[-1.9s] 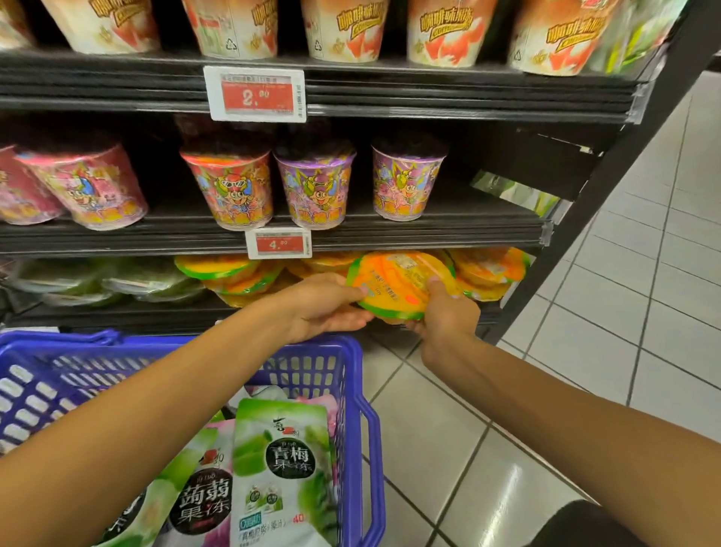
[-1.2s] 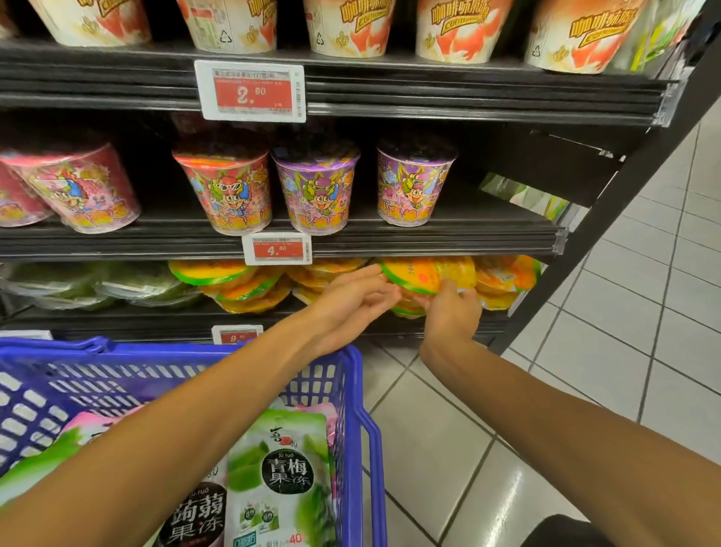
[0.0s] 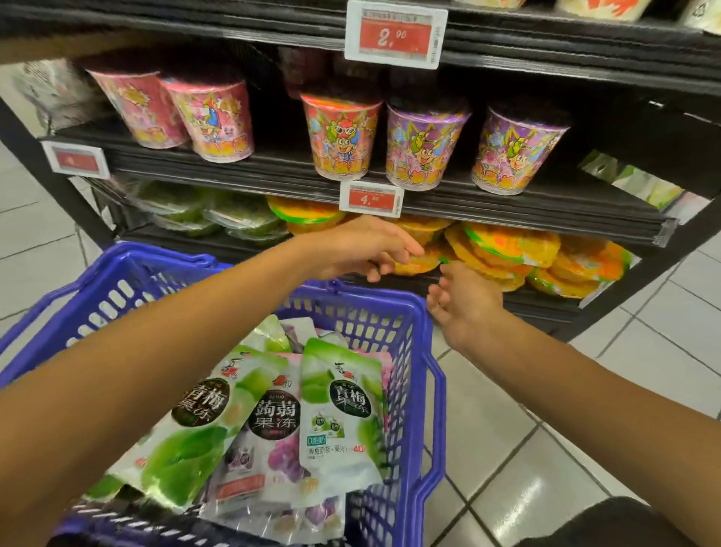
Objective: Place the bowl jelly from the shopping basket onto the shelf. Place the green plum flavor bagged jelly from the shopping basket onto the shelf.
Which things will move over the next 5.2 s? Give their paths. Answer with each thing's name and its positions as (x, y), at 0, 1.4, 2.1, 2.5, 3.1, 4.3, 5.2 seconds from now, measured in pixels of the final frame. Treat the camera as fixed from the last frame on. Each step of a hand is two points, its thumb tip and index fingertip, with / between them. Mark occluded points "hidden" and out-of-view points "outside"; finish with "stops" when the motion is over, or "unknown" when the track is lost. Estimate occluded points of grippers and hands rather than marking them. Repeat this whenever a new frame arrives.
green plum jelly pouch: (342, 415) (286, 435) hidden hidden hidden hidden hidden
green plum jelly pouch: (201, 426) (192, 396) hidden hidden hidden hidden hidden
left hand: (403, 260)/(420, 258) (214, 435)/(161, 432) unknown
right hand: (439, 267)/(440, 273) (245, 440)/(303, 457) unknown

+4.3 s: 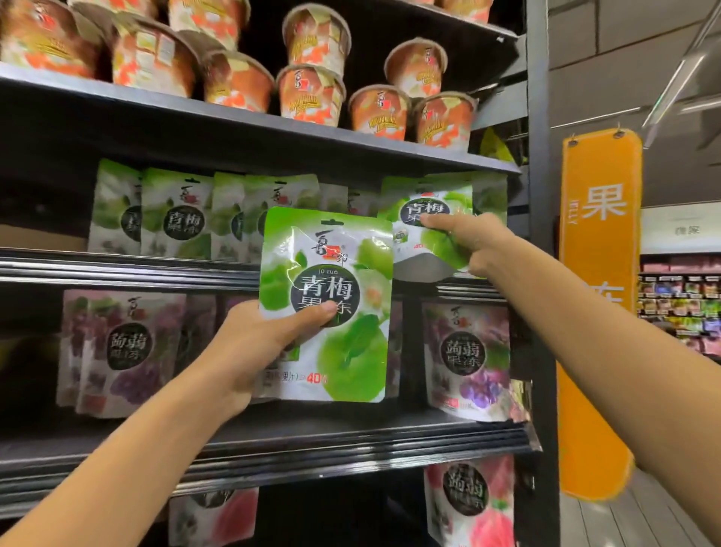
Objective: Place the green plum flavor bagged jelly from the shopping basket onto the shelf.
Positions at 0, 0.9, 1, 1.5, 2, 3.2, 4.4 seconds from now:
green plum jelly pouch: (426, 223) (427, 221) (429, 220) (438, 214) stops
green plum jelly pouch: (326, 305) (362, 282) (368, 270) (375, 241) (382, 215) hidden hidden
left hand: (334, 315)/(331, 309) (373, 289)/(361, 287) (379, 277)/(364, 280) (379, 217)/(362, 244) (374, 254)/(384, 227) (198, 491)/(206, 502) unknown
right hand: (414, 218)/(439, 223) (430, 243)/(472, 247) (428, 245)/(469, 249) (383, 227)/(383, 240) (384, 212)/(402, 223) (308, 469)/(302, 471) unknown

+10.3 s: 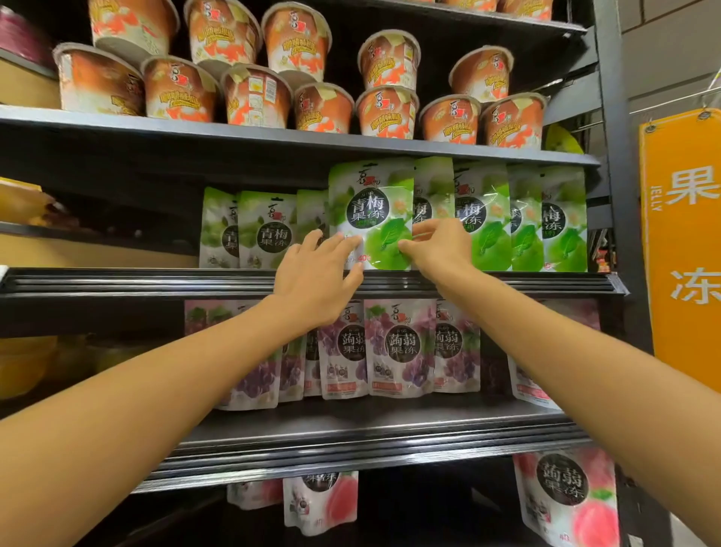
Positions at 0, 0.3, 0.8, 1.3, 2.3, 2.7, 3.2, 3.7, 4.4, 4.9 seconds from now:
green plum jelly pouch: hidden hidden hidden outside outside hidden hidden outside outside (309, 464)
left hand: (360, 260)/(357, 231) (361, 263)/(358, 238) (319, 307)/(326, 296) outside unknown
right hand: (400, 243)/(407, 235) (401, 250)/(412, 238) (391, 313)/(374, 304) outside unknown

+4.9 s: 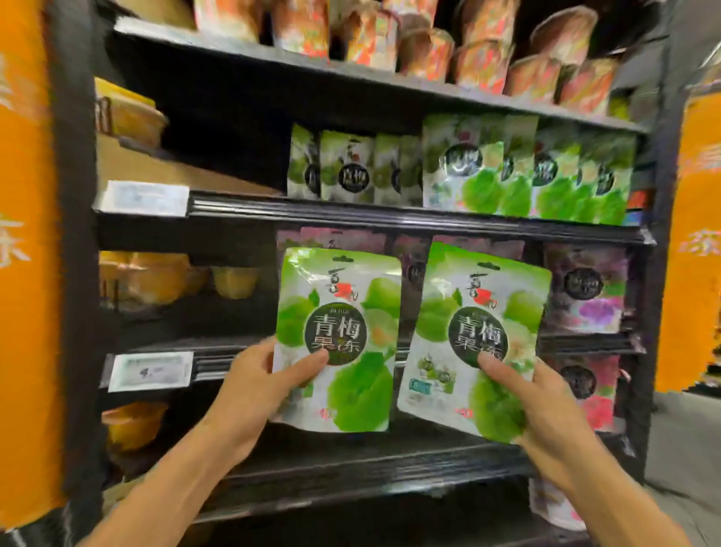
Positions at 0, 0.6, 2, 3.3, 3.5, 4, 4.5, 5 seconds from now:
green plum jelly pouch: (336, 339) (393, 192) (388, 170) (404, 143) (399, 125) stops
green plum jelly pouch: (473, 339) (459, 187) (427, 153) (448, 139) stops
left hand: (328, 357)/(323, 342) (359, 217)/(350, 221) (361, 181)/(347, 189) (384, 209)/(382, 188) (382, 213)/(381, 192) (361, 425)/(369, 418) outside outside
right hand: (482, 366)/(472, 351) (460, 186)/(465, 199) (449, 170)/(466, 161) (406, 171)/(418, 170) (411, 179)/(428, 167) (401, 389)/(401, 382) outside outside

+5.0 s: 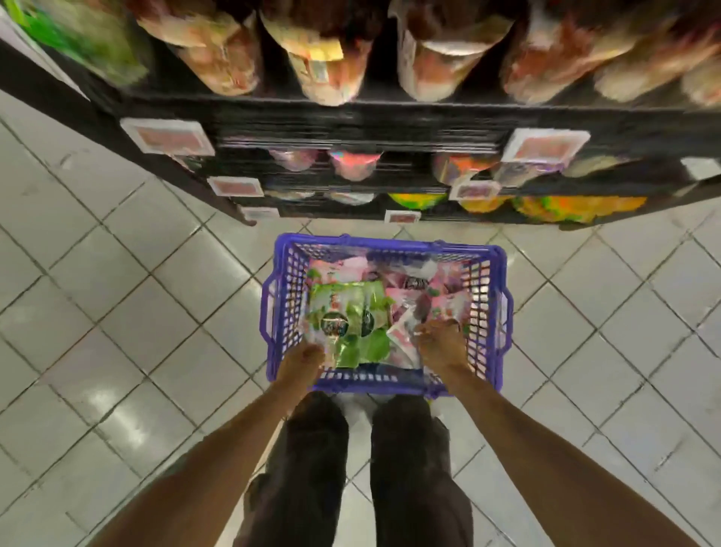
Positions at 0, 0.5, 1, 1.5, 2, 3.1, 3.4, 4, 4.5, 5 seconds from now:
green plum jelly pouch: (336, 325) (336, 324) (334, 328) (317, 281) hidden hidden hidden hidden hidden hidden
green plum jelly pouch: (375, 323) (373, 321) (370, 326) (440, 281) hidden hidden hidden hidden hidden hidden
left hand: (319, 357)/(323, 365) (329, 342)/(326, 340) (325, 339)/(322, 332) (287, 294)/(289, 283) unknown
right hand: (414, 339)/(414, 335) (375, 327)/(381, 314) (377, 329)/(373, 332) (480, 271)/(443, 282) unknown

